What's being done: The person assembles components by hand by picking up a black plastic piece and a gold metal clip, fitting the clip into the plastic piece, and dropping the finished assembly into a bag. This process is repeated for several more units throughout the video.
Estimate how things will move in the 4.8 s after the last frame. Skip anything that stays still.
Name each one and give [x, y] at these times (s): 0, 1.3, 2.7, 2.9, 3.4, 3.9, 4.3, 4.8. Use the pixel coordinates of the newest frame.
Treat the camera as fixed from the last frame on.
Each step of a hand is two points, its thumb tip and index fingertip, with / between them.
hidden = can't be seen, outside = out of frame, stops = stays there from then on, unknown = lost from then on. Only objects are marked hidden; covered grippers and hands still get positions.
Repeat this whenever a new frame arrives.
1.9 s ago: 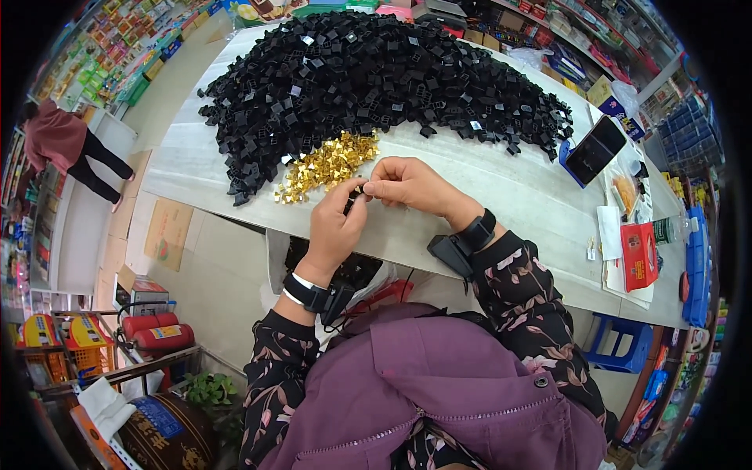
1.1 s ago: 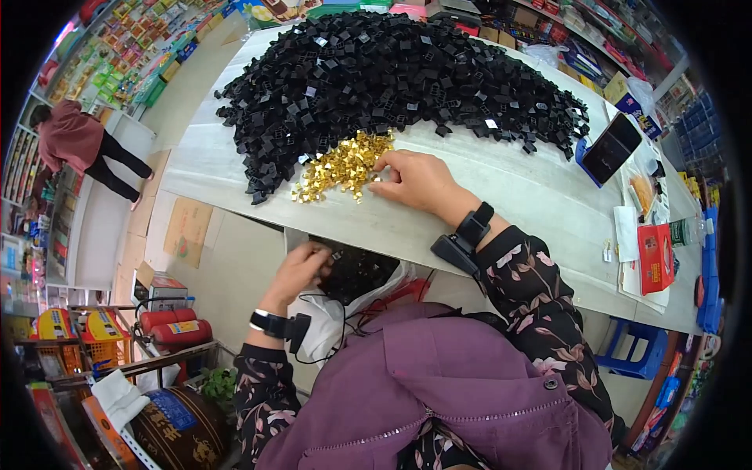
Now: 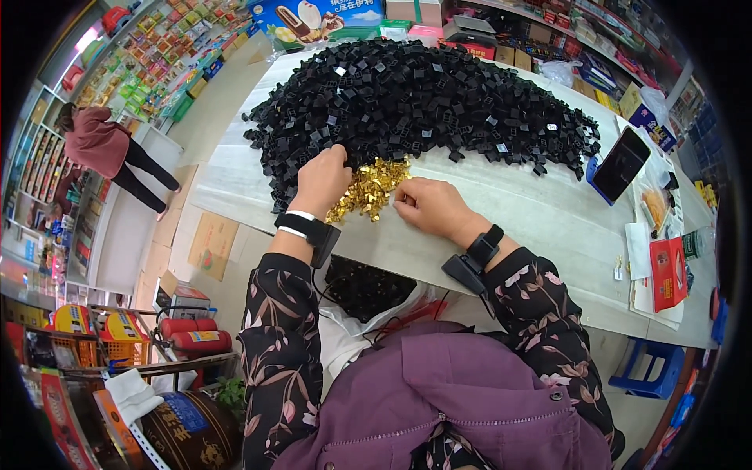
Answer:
black plastic piece: hidden [383, 211] [374, 208] [379, 208] [398, 210] [396, 210] [401, 213] [383, 198]
gold metal clip: hidden hidden hidden [407, 185] [402, 208] [400, 208] hidden hidden
left hand: [346, 170]/[339, 160] [392, 216]/[392, 203] [387, 213]/[383, 197] [393, 212]/[385, 194] [401, 220]/[400, 201] [399, 217]/[399, 202] [402, 220]/[403, 204] [375, 201]/[385, 193]
right hand: [401, 205]/[404, 200] [402, 201]/[401, 208] [400, 188]/[414, 185] [408, 185]/[411, 188] [409, 205]/[405, 201] [408, 204]/[406, 202] [410, 210]/[414, 211] [412, 182]/[417, 174]

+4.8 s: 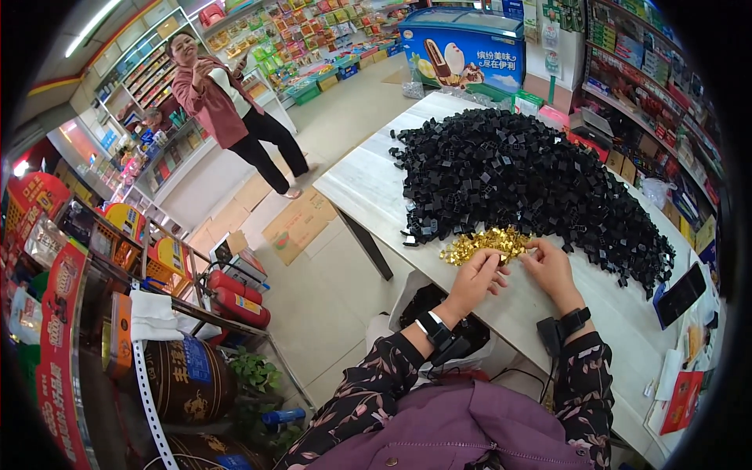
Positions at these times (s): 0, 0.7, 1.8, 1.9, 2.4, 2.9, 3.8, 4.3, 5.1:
black plastic piece: [501, 261] [500, 268] [484, 264] [477, 264] hidden hidden hidden hidden hidden
left hand: [494, 261]/[503, 257] [497, 265]/[508, 267] [481, 254]/[490, 257] [474, 249]/[482, 251] [483, 206]/[478, 197] [487, 195]/[478, 185] [513, 276]/[514, 266] stops
right hand: [525, 256]/[531, 251] [522, 261]/[528, 254] [525, 255]/[526, 251] [525, 255]/[527, 252] [527, 251]/[526, 246] [526, 253]/[524, 250] [523, 274]/[518, 269] [524, 273]/[523, 270] [521, 273]/[520, 279]

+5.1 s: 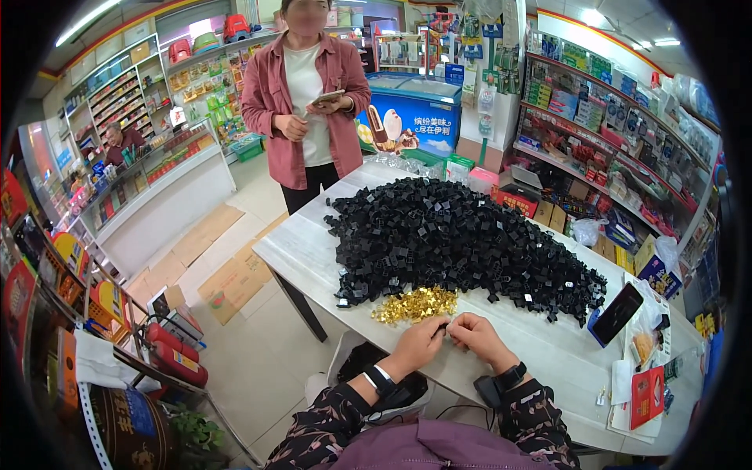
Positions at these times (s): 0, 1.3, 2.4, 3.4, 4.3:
left hand: [442, 334]/[446, 322] [438, 320]/[438, 313] [441, 326]/[442, 319] [446, 337]/[449, 324] [435, 329]/[441, 320]
right hand: [451, 330]/[451, 336] [450, 311]/[453, 309] [459, 327]/[460, 323] [456, 329]/[453, 325] [456, 319]/[455, 324]

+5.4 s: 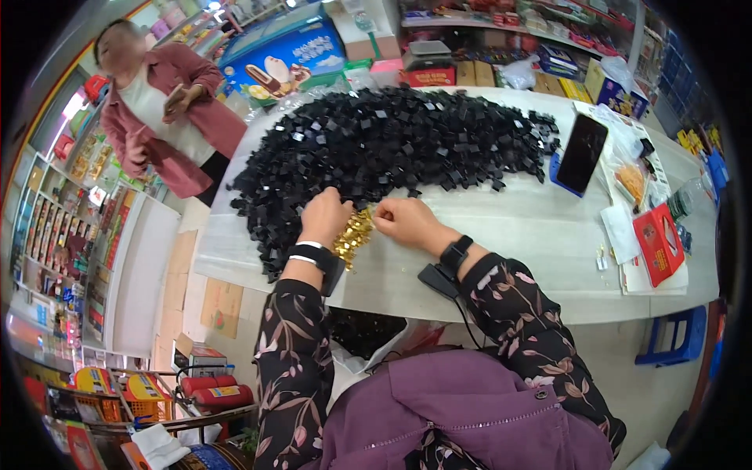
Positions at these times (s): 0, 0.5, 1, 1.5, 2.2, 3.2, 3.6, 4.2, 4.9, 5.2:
black plastic piece: hidden [344, 207] [372, 244] [373, 245] [376, 250] [372, 252] [351, 244] [363, 246] [375, 241] [370, 249]
left hand: [353, 203]/[338, 203] [353, 208]/[349, 205] [377, 247]/[377, 237] [379, 251]/[378, 237] [382, 254]/[381, 242] [375, 252]/[373, 242] [363, 245]/[359, 228] [369, 249]/[366, 236] [376, 248]/[374, 236] [372, 253]/[372, 241]
right hand: [383, 221]/[386, 218] [393, 222]/[396, 218] [380, 238]/[381, 239] [384, 236]/[384, 241] [383, 243]/[388, 249] [392, 236]/[391, 224] [382, 227]/[385, 223] [386, 231]/[389, 228] [383, 233]/[383, 235] [377, 242]/[379, 245]

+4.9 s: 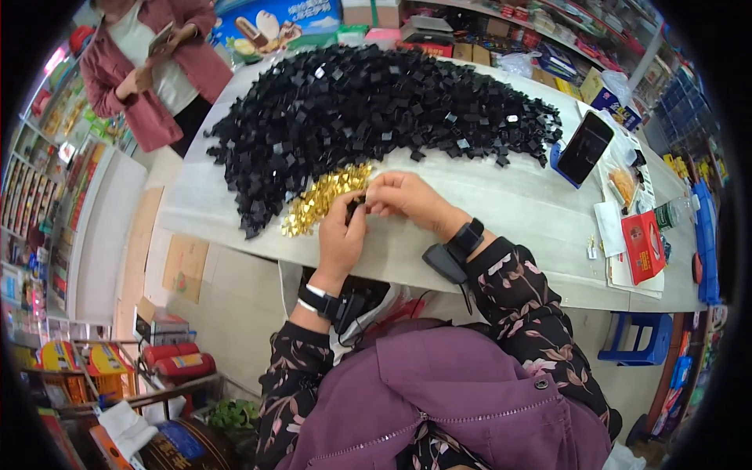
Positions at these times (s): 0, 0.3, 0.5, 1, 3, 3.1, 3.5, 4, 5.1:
black plastic piece: [356, 203] [349, 212] [351, 204] [349, 211] [339, 204] [338, 204] hidden hidden hidden
gold metal clip: hidden hidden hidden hidden [377, 206] [377, 206] hidden hidden [379, 173]
left hand: [357, 210]/[355, 197] [352, 216]/[352, 203] [357, 212]/[356, 199] [354, 215]/[354, 200] [340, 208]/[345, 198] [338, 207]/[343, 197] [341, 149]/[347, 155] [377, 162]/[364, 156] [354, 181]/[349, 181]
right hand: [367, 194]/[366, 197] [360, 203]/[362, 207] [366, 195]/[370, 199] [364, 201]/[363, 206] [381, 186]/[382, 187] [382, 188]/[383, 188] [378, 207]/[377, 199] [382, 211]/[385, 203] [383, 188]/[386, 182]

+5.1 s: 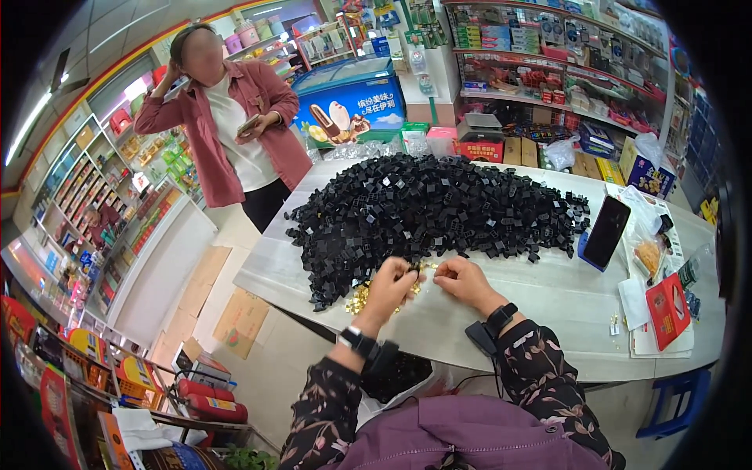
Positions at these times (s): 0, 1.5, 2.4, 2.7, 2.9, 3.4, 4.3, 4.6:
black plastic piece: [412, 270] [409, 303] [396, 296] [401, 297] [408, 296] [408, 289] [413, 296] [414, 303]
gold metal clip: [434, 267] [414, 301] hidden hidden hidden hidden hidden hidden
gold metal clip: hidden hidden hidden hidden hidden [426, 272] [417, 293] [418, 299]
left hand: [413, 272]/[409, 272] [415, 307]/[415, 296] [407, 291]/[405, 284] [408, 295]/[410, 287] [412, 297]/[414, 291] [413, 294]/[414, 284] [415, 301]/[416, 289] [418, 306]/[419, 294]
right hand: [437, 280]/[440, 275] [417, 297]/[422, 305] [422, 279]/[425, 272] [432, 278]/[432, 273] [436, 277]/[437, 273] [429, 276]/[432, 272] [421, 290]/[424, 296] [421, 297]/[428, 302]

